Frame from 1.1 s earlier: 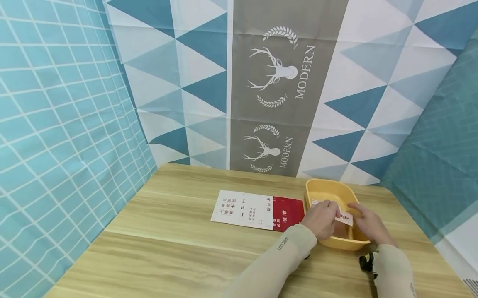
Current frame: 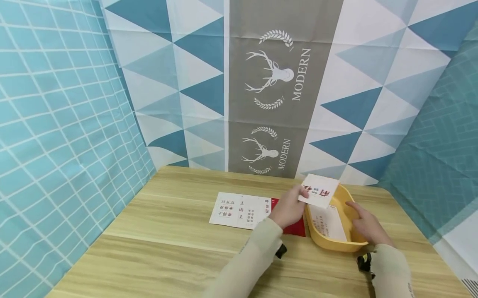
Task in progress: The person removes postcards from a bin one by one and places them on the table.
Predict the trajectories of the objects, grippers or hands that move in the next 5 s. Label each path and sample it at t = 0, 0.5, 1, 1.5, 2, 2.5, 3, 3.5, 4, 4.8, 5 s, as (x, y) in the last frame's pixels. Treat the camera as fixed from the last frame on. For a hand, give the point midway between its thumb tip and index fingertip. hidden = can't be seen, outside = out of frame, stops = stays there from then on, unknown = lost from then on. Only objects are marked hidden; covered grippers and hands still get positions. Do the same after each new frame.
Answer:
white postcard with large red characters: (318, 191) (272, 177) (248, 170) (236, 173) (228, 189) (224, 201) (222, 203) (221, 204) stops
left hand: (306, 203) (261, 184) (235, 169) (217, 161) (215, 179) (214, 190) (211, 193) (210, 194) (208, 198) (206, 201) (206, 201)

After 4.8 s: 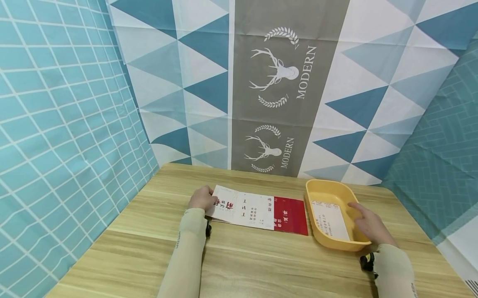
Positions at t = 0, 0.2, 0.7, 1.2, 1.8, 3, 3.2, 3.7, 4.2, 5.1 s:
pale postcard with pink floral edge: (330, 221) (330, 221) (330, 221) (330, 221) (330, 221) (330, 221) (330, 221) (330, 221) (330, 221) (331, 210)
left hand: (210, 198) (209, 199) (209, 202) (209, 204) (207, 204) (207, 202) (210, 199) (285, 209) (333, 231) (331, 232)

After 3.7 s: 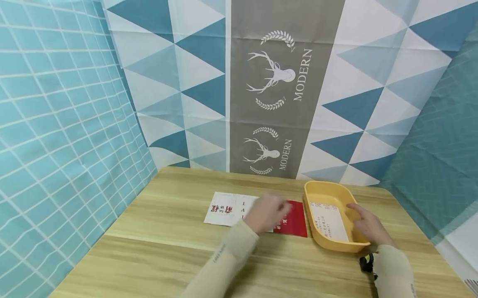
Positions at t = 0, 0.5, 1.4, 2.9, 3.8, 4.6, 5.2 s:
pale postcard with pink floral edge: (329, 223) (329, 223) (330, 211) (337, 197) (236, 175) (214, 198) (213, 204)
left hand: (283, 210) (331, 232) (330, 233) (329, 202) (225, 174) (203, 189) (204, 195)

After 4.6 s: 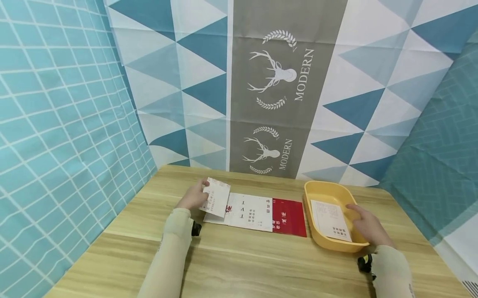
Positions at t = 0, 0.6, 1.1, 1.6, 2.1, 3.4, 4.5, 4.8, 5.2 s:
pale postcard with pink floral edge: (214, 197) (213, 203) (213, 204) stops
left hand: (203, 188) (203, 194) (204, 195) (204, 198) (203, 199) (202, 206) stops

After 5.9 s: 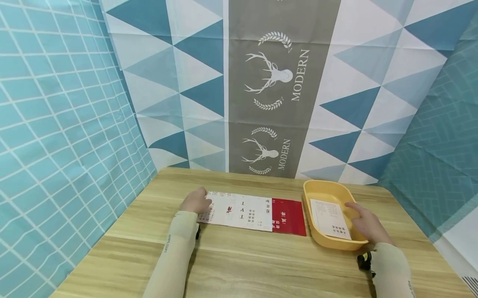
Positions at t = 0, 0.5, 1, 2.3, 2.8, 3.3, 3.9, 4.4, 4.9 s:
pale postcard with two short red text lines: (329, 219) (329, 219) (329, 219) (328, 208) (332, 211) (336, 211) (337, 212) (335, 214) (317, 193)
left hand: (205, 201) (310, 241) (340, 239) (331, 228) (335, 225) (327, 210) (327, 209) (324, 208) (298, 189)

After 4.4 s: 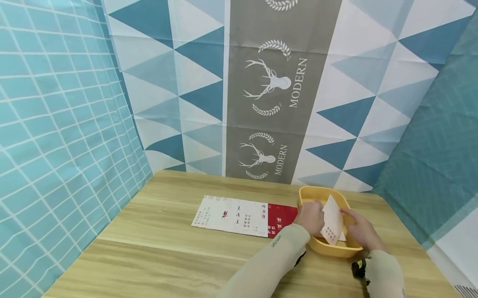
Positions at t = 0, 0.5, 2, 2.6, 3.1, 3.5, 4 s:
pale postcard with two short red text lines: (331, 219) (313, 198) (201, 174) (204, 206) (202, 208) stops
left hand: (320, 214) (295, 194) (183, 171) (191, 200) (192, 206) stops

